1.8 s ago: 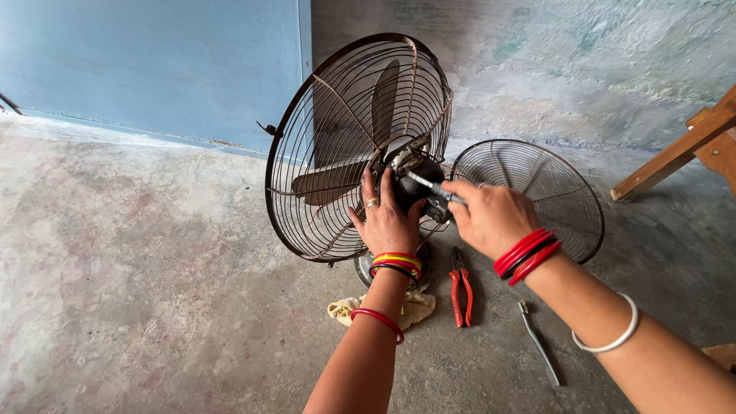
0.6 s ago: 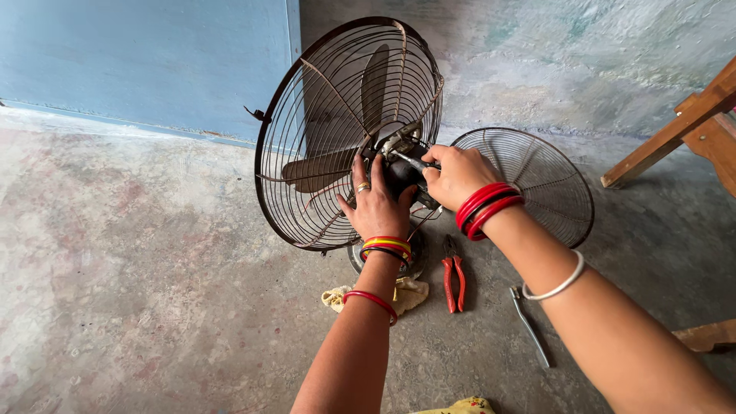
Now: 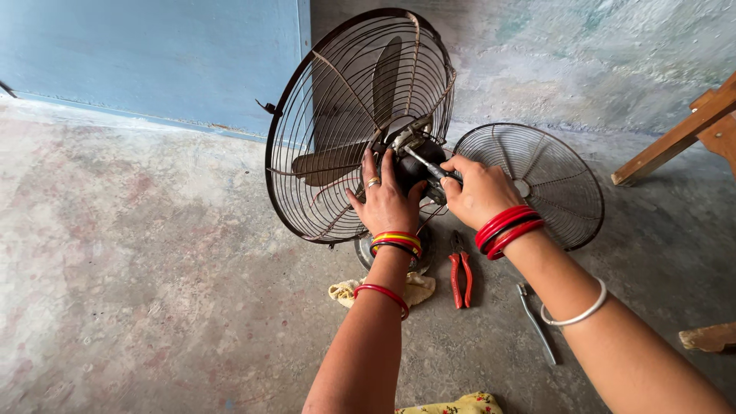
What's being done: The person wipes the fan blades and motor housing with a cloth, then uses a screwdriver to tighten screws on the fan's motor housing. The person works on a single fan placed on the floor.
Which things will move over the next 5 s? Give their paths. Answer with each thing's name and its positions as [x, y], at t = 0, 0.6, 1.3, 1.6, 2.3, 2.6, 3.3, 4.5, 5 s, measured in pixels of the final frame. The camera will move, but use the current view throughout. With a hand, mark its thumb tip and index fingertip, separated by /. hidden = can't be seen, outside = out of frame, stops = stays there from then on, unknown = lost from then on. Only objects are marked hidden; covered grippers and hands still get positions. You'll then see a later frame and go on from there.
black-handled screwdriver: [437, 170] [438, 173] [443, 157] [443, 156] [427, 162] [453, 149] [437, 154] [434, 162] [440, 169]
right hand: [446, 180]/[446, 166] [446, 184]/[445, 167] [462, 171]/[451, 159] [469, 165]/[447, 160] [441, 170]/[420, 162] [473, 162]/[454, 153] [461, 176]/[438, 161] [448, 175]/[437, 169] [449, 182]/[441, 163]

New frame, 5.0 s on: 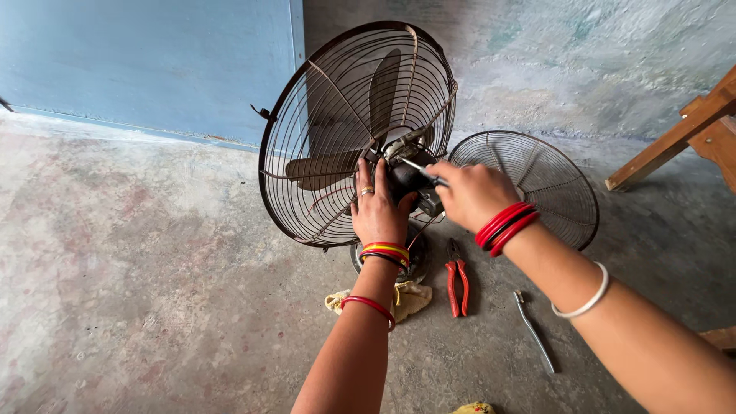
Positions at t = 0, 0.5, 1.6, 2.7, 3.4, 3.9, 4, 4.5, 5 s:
black-handled screwdriver: [430, 175] [439, 177] [456, 169] [452, 160] [436, 172] [442, 174] [439, 179] [440, 173] [438, 168]
right hand: [438, 187]/[431, 169] [445, 193]/[441, 174] [467, 180]/[461, 162] [466, 171]/[450, 157] [457, 185]/[441, 174] [450, 190]/[447, 172] [443, 192]/[438, 173] [452, 184]/[448, 167] [448, 182]/[445, 165]

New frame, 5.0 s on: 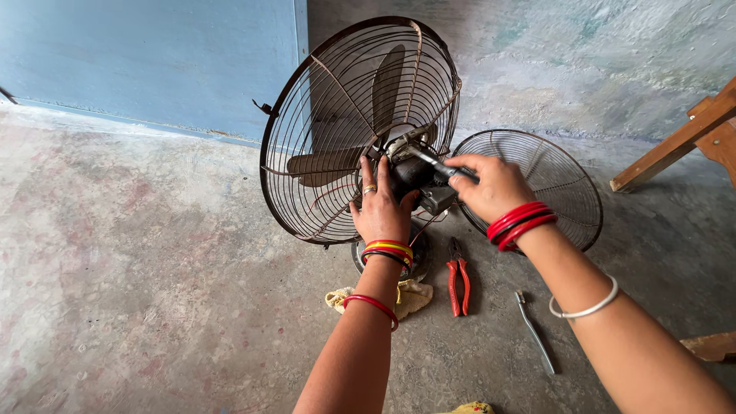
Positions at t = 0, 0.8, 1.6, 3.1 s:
black-handled screwdriver: [444, 168] [452, 183] [421, 177] [423, 232]
left hand: [417, 196]/[382, 158] [418, 196]/[383, 158] [415, 192]/[375, 168] [381, 201]/[390, 204]
right hand: [454, 182]/[451, 164] [459, 201]/[454, 184] [424, 183]/[421, 167] [427, 246]/[421, 226]

